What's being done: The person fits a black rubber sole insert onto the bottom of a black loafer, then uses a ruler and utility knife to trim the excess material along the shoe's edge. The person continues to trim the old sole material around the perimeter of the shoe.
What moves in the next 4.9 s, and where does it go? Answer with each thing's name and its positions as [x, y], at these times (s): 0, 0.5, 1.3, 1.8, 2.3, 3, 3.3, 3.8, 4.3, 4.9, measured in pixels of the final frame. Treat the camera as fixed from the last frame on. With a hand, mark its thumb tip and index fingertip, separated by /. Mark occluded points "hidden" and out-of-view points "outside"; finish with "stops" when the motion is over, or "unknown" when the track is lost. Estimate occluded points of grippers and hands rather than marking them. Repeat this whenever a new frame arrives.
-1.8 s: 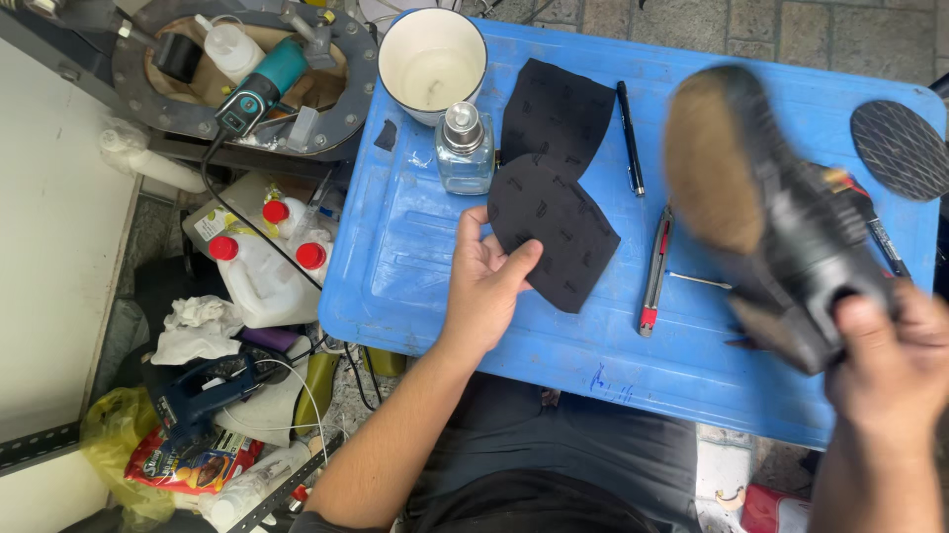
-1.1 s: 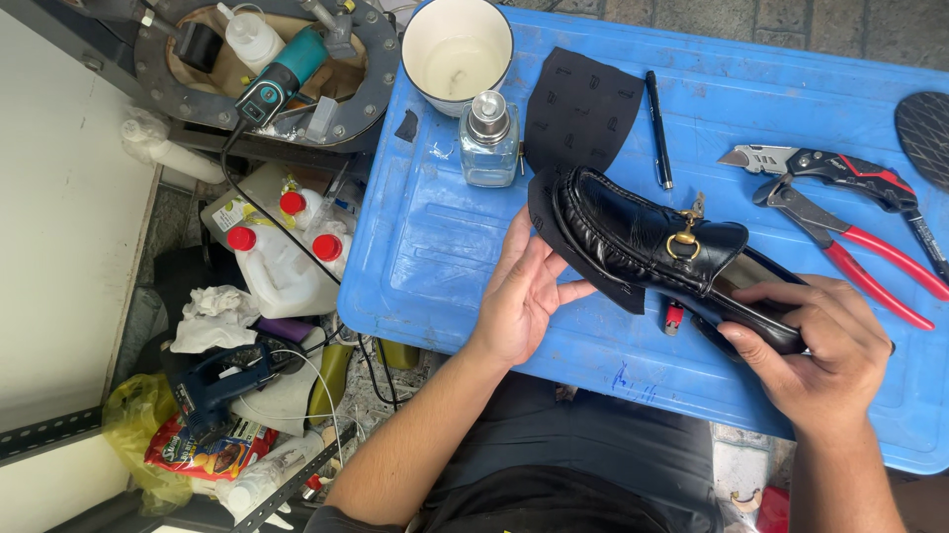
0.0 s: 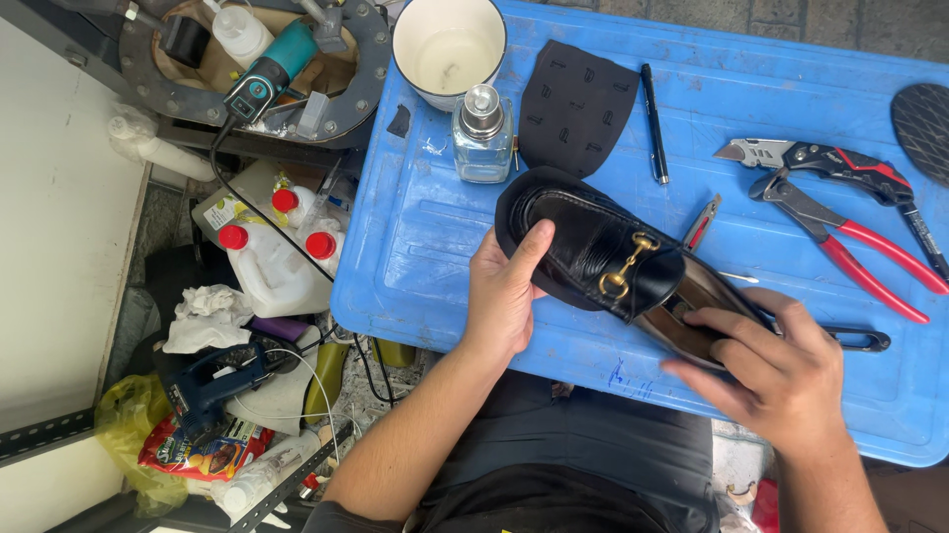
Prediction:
black leather loafer with gold buckle: [638, 278] [632, 314] [617, 301] [608, 302] [640, 267] [621, 322] [616, 312] [631, 313] [608, 292] [601, 288]
black rubber half sole: [540, 269] [604, 222] [591, 192] [590, 193] [539, 255] [626, 225] [646, 229] [773, 210] [745, 303] [732, 266]
left hand: [545, 230]/[545, 213] [543, 267]/[543, 235] [529, 253]/[529, 208] [526, 250]/[518, 195] [518, 250]/[496, 168] [617, 235]/[586, 166] [641, 214]/[585, 174] [646, 349]/[623, 203] [594, 309]/[635, 251] [605, 308]/[639, 254]
right hand: [673, 360]/[733, 367] [692, 345]/[641, 230] [663, 312]/[642, 217] [649, 333]/[633, 228] [695, 245]/[647, 197] [679, 280]/[645, 253] [690, 264]/[666, 248] [784, 202]/[806, 191] [732, 272]/[739, 246] [694, 253]/[702, 229]

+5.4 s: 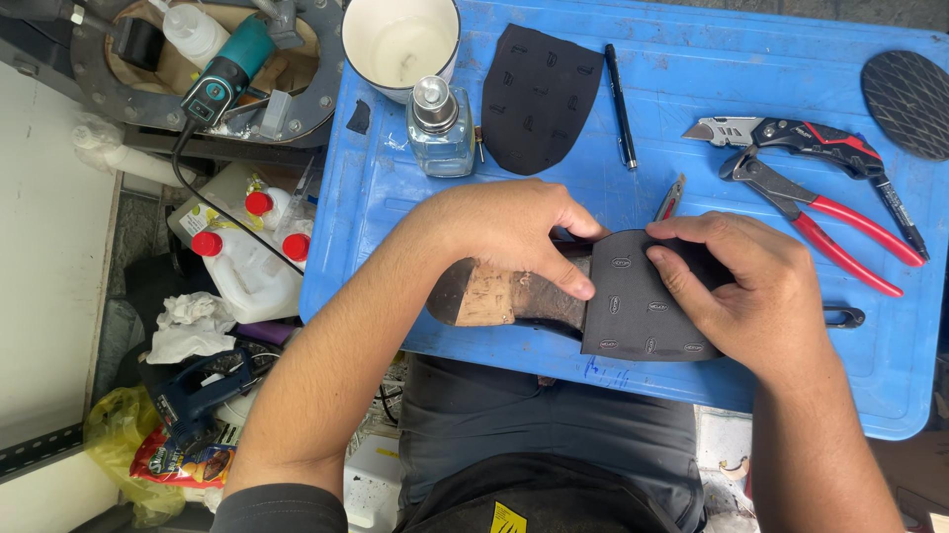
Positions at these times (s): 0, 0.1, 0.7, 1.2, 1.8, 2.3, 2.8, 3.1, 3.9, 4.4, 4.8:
black rubber half sole: [655, 296] [652, 298] [728, 145] [742, 148] stops
black rubber half sole: [540, 98] [540, 98] [540, 98] [535, 102] [575, 50] [683, 312] [638, 291] [644, 282] [664, 276] [665, 278] [655, 284]
left hand: [578, 303]/[601, 255] [587, 305]/[602, 254] [569, 289]/[557, 225] [553, 361]/[559, 229] [555, 358]/[563, 230] [563, 353]/[555, 220] [595, 362]/[585, 227] [598, 350]/[584, 225] [588, 348]/[588, 221] [597, 358]/[583, 211] [599, 339]/[584, 223]
right hand: [651, 257]/[659, 228] [651, 257]/[658, 232] [751, 144]/[787, 104] [560, 160]/[574, 28] [616, 76]/[652, 15] [645, 286]/[651, 226] [600, 267]/[618, 220] [607, 257]/[625, 219] [678, 347]/[694, 241] [681, 358]/[702, 262] [679, 354]/[691, 264]

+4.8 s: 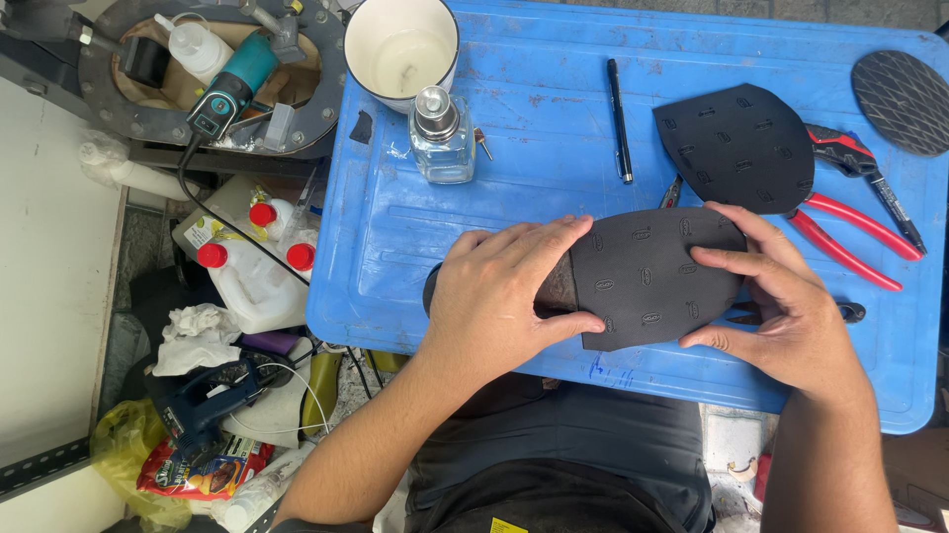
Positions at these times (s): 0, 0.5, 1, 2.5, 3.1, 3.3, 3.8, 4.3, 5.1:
black leather loafer with gold buckle: [564, 286] [562, 285] [563, 280] [570, 286] [578, 283] [576, 291] [575, 284] [568, 258] [562, 259]
black rubber half sole: [657, 278] [658, 274] [642, 273] [647, 289] [660, 276] [663, 276] [656, 275] [644, 250] [639, 252]
left hand: [604, 335]/[585, 222] [604, 339]/[586, 221] [598, 329]/[579, 216] [628, 293]/[592, 239] [621, 313]/[594, 227] [609, 320]/[588, 228] [602, 316]/[583, 224] [602, 281]/[579, 200] [597, 280]/[570, 203]
right hand: [684, 348]/[692, 258] [692, 340]/[699, 256] [670, 342]/[681, 260] [656, 261]/[681, 229] [664, 245]/[698, 209] [660, 242]/[700, 210] [682, 262]/[698, 203] [681, 303]/[693, 251] [658, 316]/[664, 271]

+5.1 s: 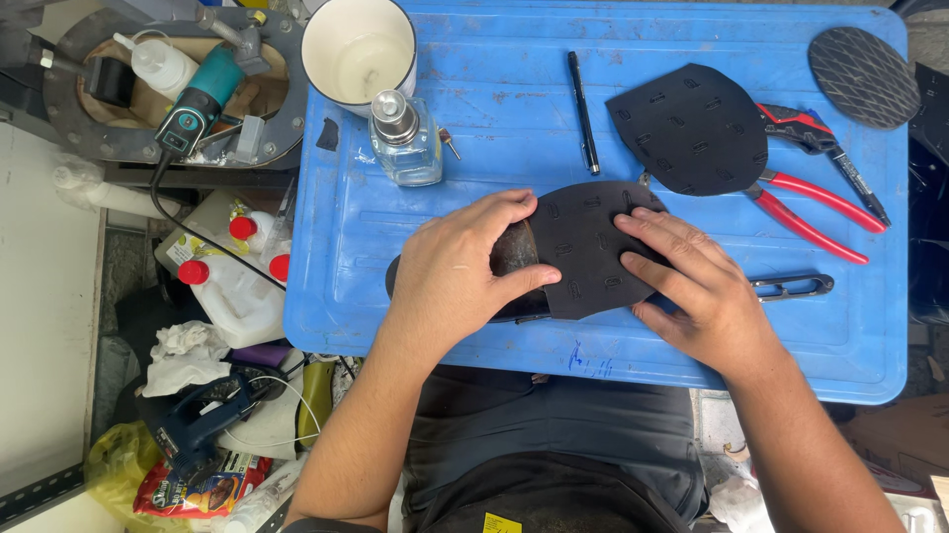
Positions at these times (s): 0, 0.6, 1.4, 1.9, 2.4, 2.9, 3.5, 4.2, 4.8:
black leather loafer with gold buckle: [519, 259] [515, 267] [515, 278] [529, 277] [555, 144] [607, 10] [578, 58] stops
black rubber half sole: [599, 247] [591, 260] [589, 264] [624, 264] [752, 235] [703, 220] [656, 222] [504, 267] [523, 272]
slim red and gray utility knife: [628, 191] [628, 191] [628, 191] [628, 191] [628, 191] [628, 191] [623, 225] [618, 259] [861, 126]
left hand: [558, 278]/[527, 203] [553, 295]/[519, 228] [546, 275]/[536, 247] [535, 349]/[511, 207] [552, 219]/[486, 140] [592, 57]/outside [627, 130]/[622, 85] [521, 279]/[511, 213] [560, 334]/[551, 246]
right hand: [625, 309]/[625, 264] [593, 340]/[577, 241] [598, 297]/[573, 231] [628, 286]/[657, 211] [798, 235]/[812, 221] [749, 245]/[805, 224] [699, 271]/[723, 224] [608, 286]/[626, 271] [839, 136]/[846, 126]

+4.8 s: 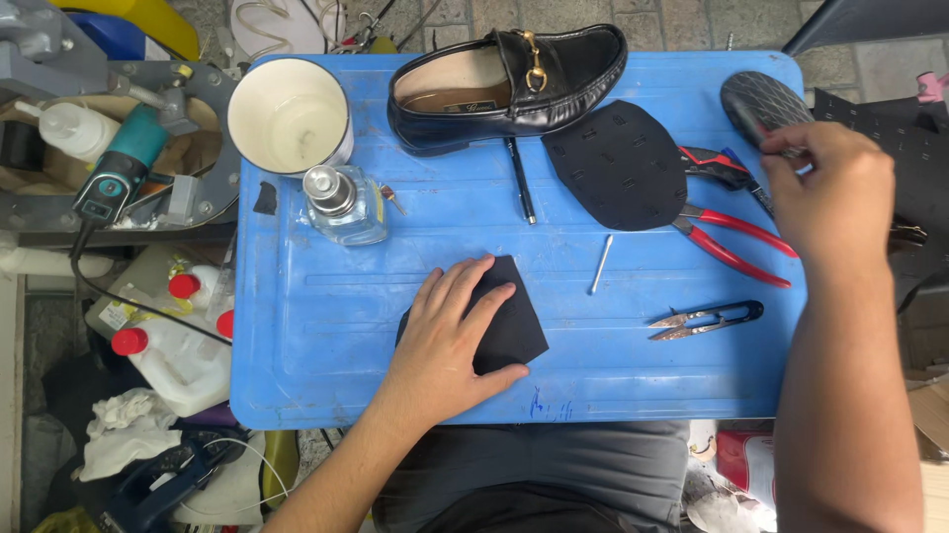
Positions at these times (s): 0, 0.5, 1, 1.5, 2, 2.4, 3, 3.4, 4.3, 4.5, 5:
black rubber half sole: [480, 318] [479, 316] [467, 337] [492, 339] [448, 340] [440, 343] [471, 340] [474, 340] [476, 327] stops
slim red and gray utility knife: [786, 152] [728, 131] hidden hidden hidden [769, 176] stops
small metal ruler: hidden hidden hidden hidden hidden [248, 275] [443, 430] [522, 337] [526, 327] [526, 326] [526, 319]
left hand: [523, 375]/[507, 289] [517, 372]/[500, 297] [390, 359]/[380, 352] [114, 412]/[162, 413] [270, 281]/[264, 274] [256, 287]/[251, 287] [429, 433]/[427, 408] [524, 340]/[506, 304] [533, 353]/[509, 279] [534, 351]/[508, 276] [535, 346]/[507, 272]
right hand: [767, 162]/[771, 154] [756, 161]/[755, 140] [644, 275]/[645, 249] [533, 353]/[522, 285] [496, 353]/[481, 302] [510, 311]/[505, 292] [585, 290]/[574, 294] [550, 394]/[552, 365] [546, 399]/[546, 361] [548, 396]/[548, 360] [553, 405]/[554, 372]

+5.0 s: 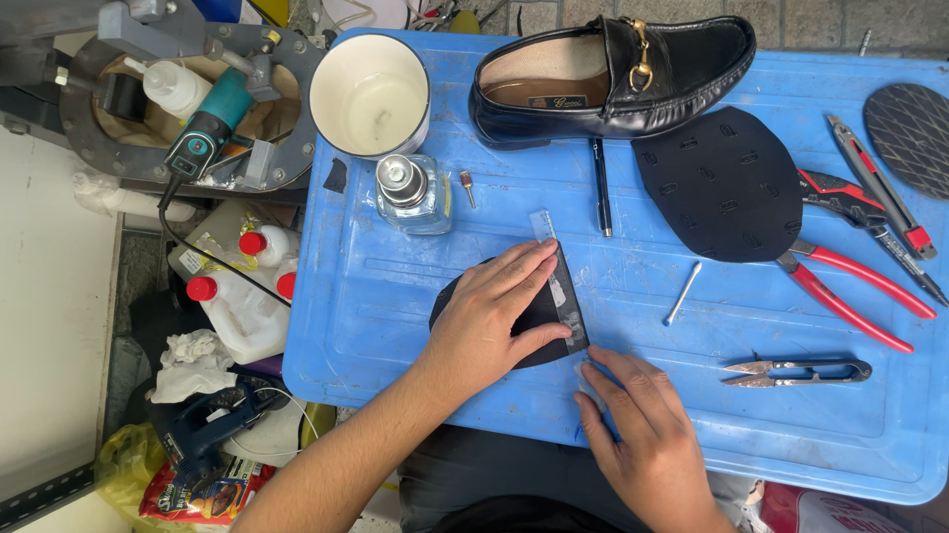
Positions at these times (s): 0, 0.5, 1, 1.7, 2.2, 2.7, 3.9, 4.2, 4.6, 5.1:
slim red and gray utility knife: [881, 187] [881, 187] [881, 187] [881, 187] [881, 187] [881, 187] [874, 182] outside [666, 301] [585, 287]
left hand: [570, 337]/[553, 254] [571, 336]/[554, 253] [570, 338]/[553, 256] [569, 336]/[552, 261] [569, 324]/[562, 290] [578, 342]/[560, 293] [579, 322]/[564, 293] [586, 348]/[566, 295] [584, 349]/[565, 290] [580, 352]/[557, 281]
right hand: [578, 400]/[585, 367] [577, 407]/[587, 376] [579, 408]/[587, 380] [578, 408]/[586, 379] [580, 408]/[587, 379] [649, 415]/[641, 379] [882, 215]/[909, 180] [898, 255]/[927, 226] [657, 320]/[663, 283] [582, 294]/[583, 257]

